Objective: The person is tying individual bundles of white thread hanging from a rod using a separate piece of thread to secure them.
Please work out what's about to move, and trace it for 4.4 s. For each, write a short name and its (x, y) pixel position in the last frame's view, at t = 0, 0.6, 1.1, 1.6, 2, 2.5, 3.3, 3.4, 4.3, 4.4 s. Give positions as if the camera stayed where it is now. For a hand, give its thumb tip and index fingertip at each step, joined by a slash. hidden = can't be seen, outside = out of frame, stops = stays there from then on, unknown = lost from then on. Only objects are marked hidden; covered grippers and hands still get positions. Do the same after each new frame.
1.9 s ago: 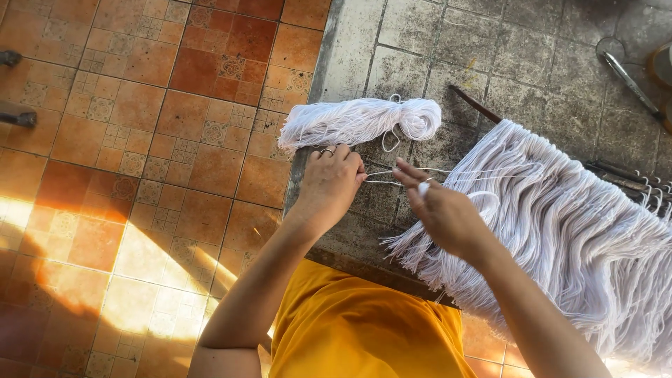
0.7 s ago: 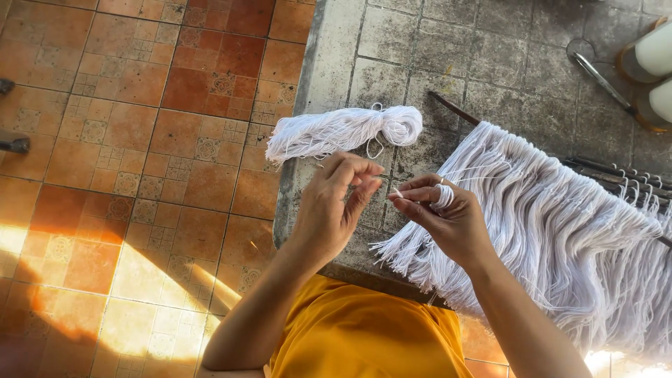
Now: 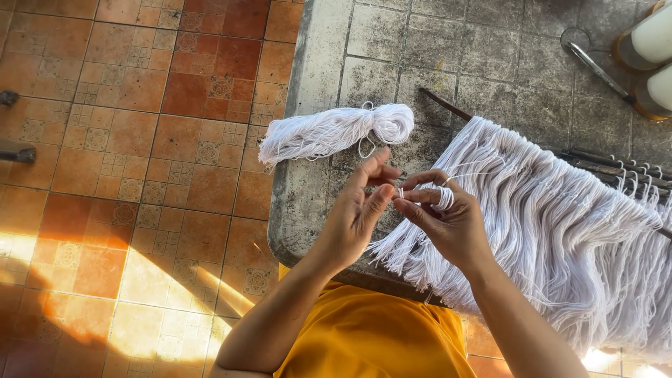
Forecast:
bunch of looped white threads: (445, 198) (527, 187) (458, 200) (480, 210) (480, 194) (467, 200) (468, 201) (466, 201) (464, 202) (469, 200)
white thread strand: (401, 193) (427, 181) (406, 214) (394, 226) (406, 206) (427, 203) (413, 196) (409, 196) (414, 208) (425, 208)
left hand: (391, 188)/(392, 161) (363, 186)/(363, 186) (405, 235)/(412, 230) (410, 214)/(417, 211) (428, 258)/(423, 258) (416, 200)/(416, 200) (389, 184)/(394, 191) (395, 189)/(398, 195) (416, 225)/(415, 230) (408, 209)/(409, 211)
right hand: (396, 205)/(396, 197) (483, 183)/(494, 203) (399, 208)/(397, 200) (423, 221)/(428, 206) (425, 197)/(431, 191) (425, 212)/(427, 207) (435, 204)/(431, 208) (427, 207)/(423, 208) (423, 197)/(426, 198) (423, 213)/(427, 212)

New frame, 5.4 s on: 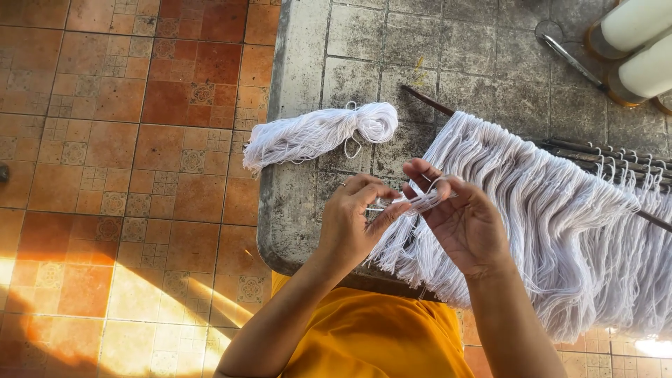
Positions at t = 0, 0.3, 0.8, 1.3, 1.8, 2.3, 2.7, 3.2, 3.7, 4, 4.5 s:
bunch of looped white threads: (428, 198) (465, 207) (477, 236) (474, 316) (459, 196) (431, 193) (461, 187) (452, 149) (398, 162) (425, 292) (488, 191)
white thread strand: (391, 204) (433, 216) (444, 244) (440, 341) (442, 204) (412, 201) (368, 198) (373, 169) hidden hidden hidden
white thread strand: hidden hidden hidden hidden hidden hidden hidden hidden (359, 161) (384, 210) (385, 182)
left hand: (405, 201)/(396, 196) (428, 229)/(427, 229) (437, 252)/(435, 251) (428, 345)/(414, 341) (437, 229)/(432, 209) (417, 210)/(407, 207) (336, 203)/(343, 222) (347, 153)/(347, 149) (342, 135)/(353, 132) (348, 133)/(355, 122) (347, 193)/(362, 175)
right hand: (452, 180)/(444, 201) (455, 208)/(431, 235) (464, 244)/(444, 270) (454, 342)/(464, 369) (463, 198)/(453, 212) (446, 166)/(438, 182) (533, 148)/(508, 134) (417, 160)/(415, 146) (378, 174)/(377, 173) (411, 276)/(421, 282) (470, 157)/(478, 143)

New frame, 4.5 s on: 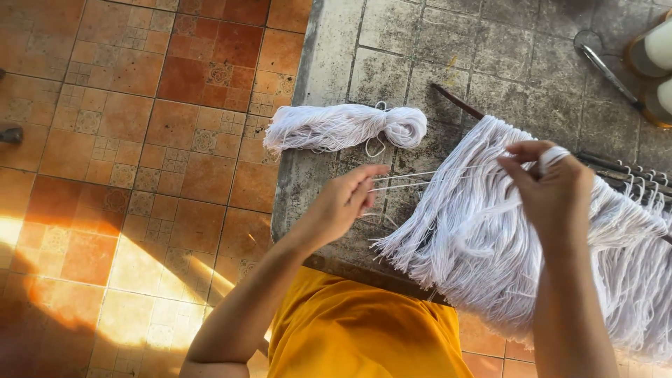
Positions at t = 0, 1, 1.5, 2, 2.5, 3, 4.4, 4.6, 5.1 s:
bunch of looped white threads: (514, 200) (407, 193) (551, 176) (450, 181) (495, 189) (517, 171) (474, 162) (481, 160) (486, 158)
white thread strand: (410, 181) (368, 195) (430, 168) (426, 186) (435, 198) (420, 192) (437, 168) (436, 165) (436, 176)
left hand: (370, 188)/(387, 171) (356, 201)/(346, 206) (379, 187)/(396, 192) (418, 181)/(422, 181) (434, 210)/(436, 213) (444, 176)/(455, 170) (433, 163)/(431, 169) (416, 150)/(419, 160) (436, 161)/(430, 167)
right hand: (500, 163)/(509, 150) (377, 218)/(378, 211) (494, 148)/(498, 150) (407, 199)/(409, 192) (426, 197)/(425, 188) (451, 176)/(456, 169) (449, 157)/(436, 172) (457, 160)/(441, 171) (441, 174)/(439, 164)

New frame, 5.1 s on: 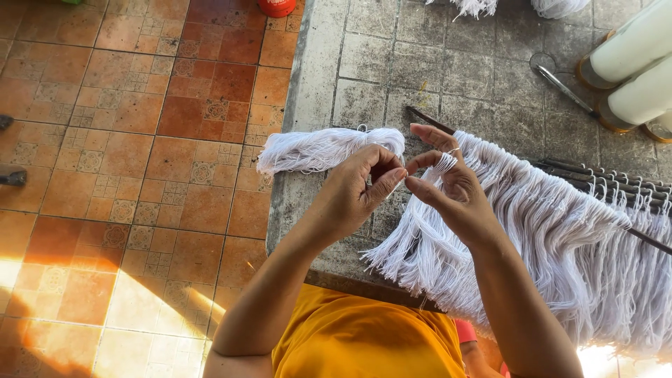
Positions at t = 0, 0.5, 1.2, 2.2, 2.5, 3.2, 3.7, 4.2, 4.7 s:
bunch of looped white threads: (444, 164) (425, 188) (426, 174) (418, 205) (417, 203) (462, 197) (410, 149) (494, 294) (477, 202)
white thread strand: (403, 182) (412, 183) (403, 184) (410, 197) (409, 196) (381, 169) hidden hidden hidden
white thread strand: hidden hidden hidden hidden hidden hidden (372, 165) (420, 243) (384, 192)
left hand: (401, 168)/(399, 175) (400, 162)/(402, 160) (412, 185)/(395, 158) (400, 205)/(396, 210) (409, 207)/(409, 194) (339, 171)/(336, 167) (352, 159)/(361, 148) (372, 168)/(387, 156) (347, 202)/(358, 187)
right hand: (407, 180)/(407, 172) (438, 171)/(417, 186) (445, 149)/(403, 144) (429, 191)/(439, 216) (428, 188)/(418, 202) (536, 141)/(546, 171) (386, 165)/(389, 163) (413, 217)/(415, 204) (478, 167)/(481, 161)

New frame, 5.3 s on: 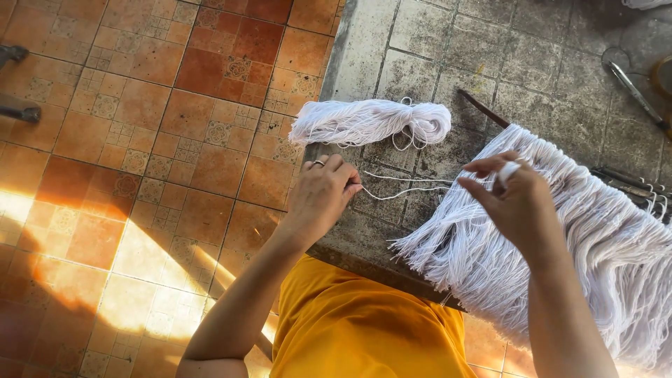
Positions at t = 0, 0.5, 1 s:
bunch of looped white threads: (507, 173) (432, 184) (595, 168)
white thread strand: (404, 187) (395, 187) (464, 157)
left hand: (360, 188)/(355, 182) (384, 187)/(376, 188) (413, 178)/(425, 177)
right hand: (466, 184)/(470, 184) (401, 205)/(400, 181) (527, 137)/(535, 143)

